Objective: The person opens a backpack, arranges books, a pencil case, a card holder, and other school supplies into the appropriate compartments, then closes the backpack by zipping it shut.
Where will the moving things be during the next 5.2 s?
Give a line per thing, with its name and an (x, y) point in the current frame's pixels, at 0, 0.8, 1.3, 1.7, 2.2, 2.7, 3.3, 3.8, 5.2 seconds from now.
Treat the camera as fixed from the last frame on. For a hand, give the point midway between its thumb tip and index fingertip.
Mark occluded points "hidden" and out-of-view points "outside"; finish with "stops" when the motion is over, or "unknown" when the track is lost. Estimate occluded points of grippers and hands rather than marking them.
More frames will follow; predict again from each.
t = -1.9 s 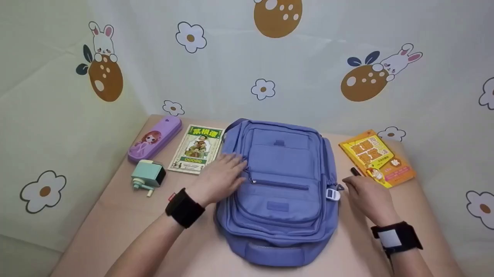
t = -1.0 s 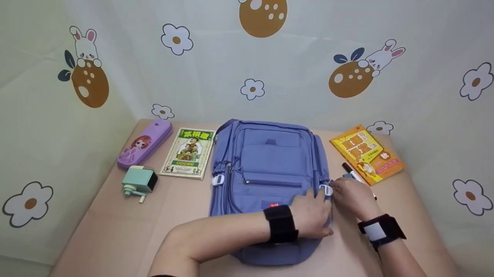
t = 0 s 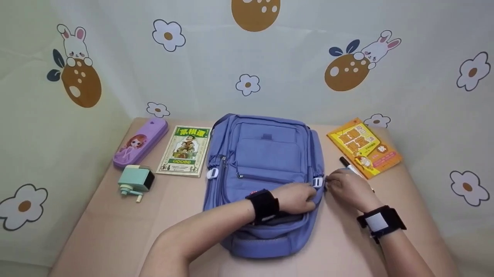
left hand: (306, 206) (302, 196) (302, 197) (302, 198) (303, 200) (305, 207) (302, 218) (300, 216) (283, 222)
right hand: (325, 184) (322, 183) (324, 182) (323, 185) (324, 193) (325, 197) (326, 199) (330, 207) (329, 219)

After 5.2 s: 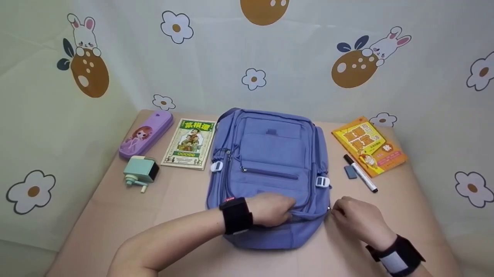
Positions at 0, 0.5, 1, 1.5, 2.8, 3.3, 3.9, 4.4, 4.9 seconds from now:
left hand: (285, 217) (288, 210) (286, 214) (266, 215) (267, 212) (249, 214) (250, 209) stops
right hand: (331, 215) (329, 219) (324, 222) (326, 226) (295, 231) (296, 231) (278, 231) (268, 230) (307, 214)

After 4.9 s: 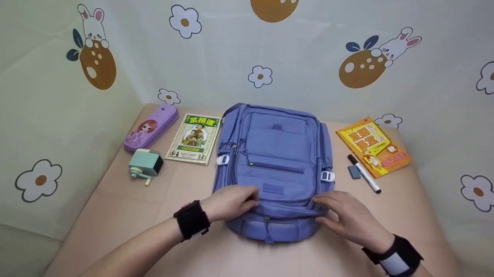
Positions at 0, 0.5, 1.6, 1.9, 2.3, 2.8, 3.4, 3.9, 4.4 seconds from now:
left hand: (253, 205) (253, 207) (256, 221) (247, 220) (235, 219) (231, 218) (232, 219) (217, 213) (209, 208)
right hand: (310, 212) (299, 215) (299, 213) (299, 213) (300, 212) (293, 213) (257, 212) stops

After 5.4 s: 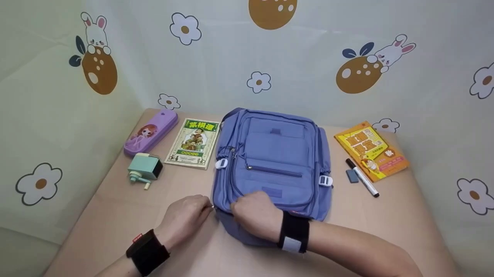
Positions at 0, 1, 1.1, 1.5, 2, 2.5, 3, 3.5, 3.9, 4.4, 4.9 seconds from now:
left hand: (207, 212) (203, 195) (203, 195) (203, 195) (204, 190) (207, 169) (211, 161) (216, 186) (229, 206) (232, 190) (233, 163)
right hand: (237, 216) (235, 216) (232, 215) (224, 210) (225, 206) (227, 206) (226, 206) (228, 212) (274, 209) (308, 197) (316, 181)

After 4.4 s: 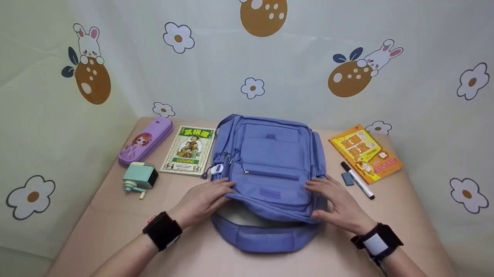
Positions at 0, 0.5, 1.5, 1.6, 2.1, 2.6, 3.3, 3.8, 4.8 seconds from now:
left hand: (229, 197) (229, 170) (229, 169) (230, 167) (234, 153) (232, 149) stops
right hand: (305, 201) (312, 185) (312, 166) (311, 162) (310, 156) (309, 157) (339, 153) (374, 150) (371, 166)

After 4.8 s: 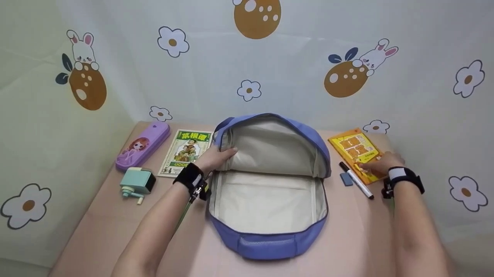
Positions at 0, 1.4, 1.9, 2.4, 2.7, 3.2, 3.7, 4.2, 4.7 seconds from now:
orange book: (361, 155) (363, 156) (365, 152) (370, 134) (374, 120) (312, 152) (275, 212) (283, 204) (288, 196)
right hand: (369, 166) (374, 165) (387, 157) unknown

